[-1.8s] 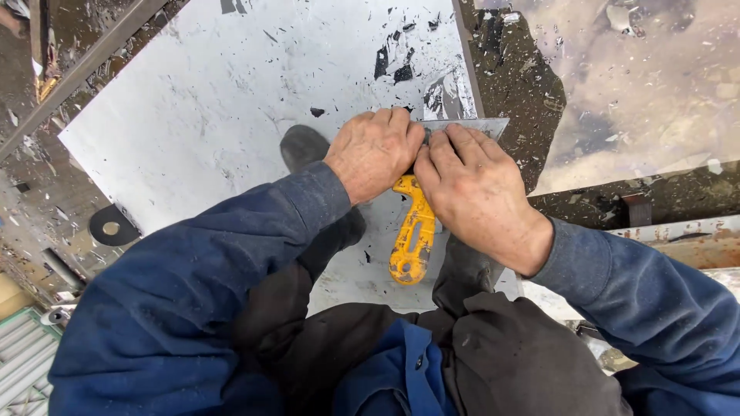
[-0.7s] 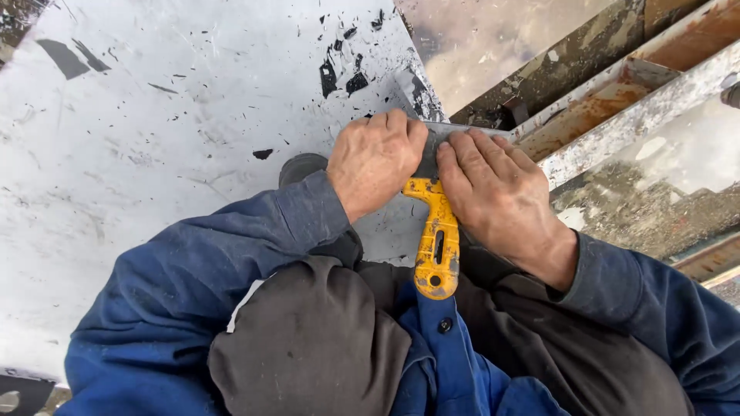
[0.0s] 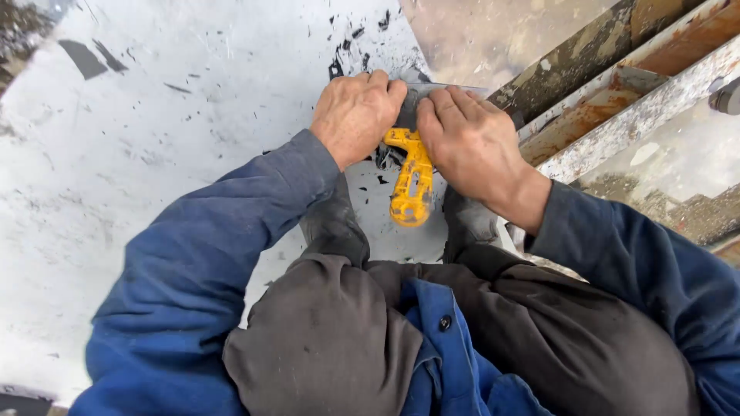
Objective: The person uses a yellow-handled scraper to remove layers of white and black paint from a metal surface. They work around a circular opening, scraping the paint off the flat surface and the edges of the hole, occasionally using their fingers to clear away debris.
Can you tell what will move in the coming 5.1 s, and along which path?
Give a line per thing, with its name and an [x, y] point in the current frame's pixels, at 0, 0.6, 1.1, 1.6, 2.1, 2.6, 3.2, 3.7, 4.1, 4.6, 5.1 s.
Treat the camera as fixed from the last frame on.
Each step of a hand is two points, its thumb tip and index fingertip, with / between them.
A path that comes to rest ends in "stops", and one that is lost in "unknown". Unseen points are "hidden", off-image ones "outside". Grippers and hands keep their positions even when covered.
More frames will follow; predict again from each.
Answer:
yellow-handled scraper: [419, 146] [451, 165] [433, 168] [410, 172] [427, 144] [535, 137] [475, 162] [416, 144] [523, 54] [415, 65] [413, 60]
left hand: [383, 112]/[395, 99] [400, 126]/[401, 117] [394, 130]/[403, 119] [387, 123]/[404, 108] [389, 109]/[399, 96] [379, 66]/[377, 63] [420, 134]/[427, 116] [386, 107]/[391, 95] [362, 84]/[362, 74] [398, 85]/[390, 76] [396, 82]/[402, 65]
right hand: [436, 133]/[432, 107] [461, 140]/[445, 112] [448, 158]/[442, 132] [437, 158]/[435, 141] [437, 139]/[433, 122] [509, 131]/[503, 110] [487, 149]/[472, 113] [436, 128]/[429, 100] [489, 72]/[504, 45] [429, 67]/[428, 43] [427, 72]/[428, 62]

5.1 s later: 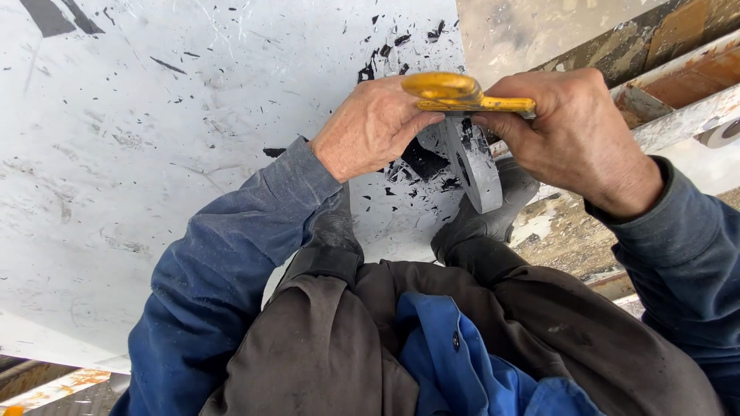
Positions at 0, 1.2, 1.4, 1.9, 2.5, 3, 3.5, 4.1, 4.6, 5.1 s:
yellow-handled scraper: [465, 102] [460, 97] [470, 110] [436, 112] [454, 102] [473, 86] [466, 83] [467, 94] [466, 82] [476, 73]
left hand: [437, 118]/[448, 100] [424, 112]/[429, 96] [435, 126]/[443, 104] [419, 132]/[417, 114] [417, 122]/[417, 113] [428, 109]/[426, 97] [432, 109]/[434, 92] [434, 128]/[435, 112] [437, 104]/[438, 86] [446, 101]/[447, 85]
right hand: [479, 123]/[484, 111] [465, 116]/[472, 109] [473, 126]/[480, 113] [448, 120]/[455, 115] [462, 115]/[465, 112] [467, 104]/[470, 91] [470, 98]/[479, 96] [472, 116]/[488, 118] [472, 100]/[481, 93] [478, 95]/[485, 89]

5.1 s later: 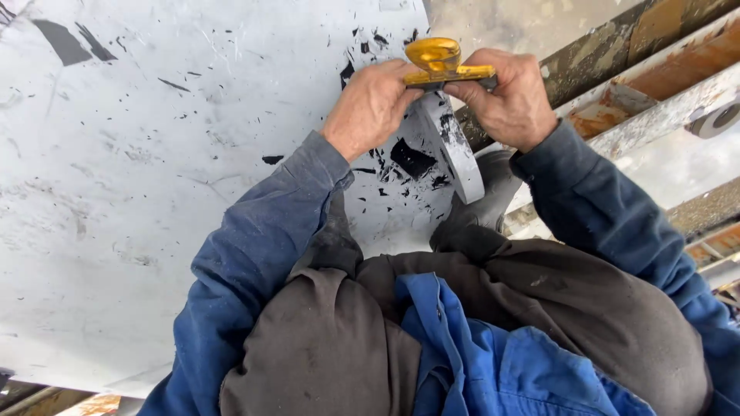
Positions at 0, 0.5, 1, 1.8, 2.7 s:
yellow-handled scraper: [445, 73] [443, 70] [439, 67] [432, 96] [591, 75]
left hand: [421, 100]/[421, 86] [422, 99]/[421, 86] [418, 113]/[420, 100] [413, 103]/[416, 87] [534, 102]/[519, 98]
right hand: [448, 92]/[454, 87] [450, 90]/[460, 84] [447, 102]/[449, 90] [437, 92]/[451, 87] [575, 129]/[553, 102]

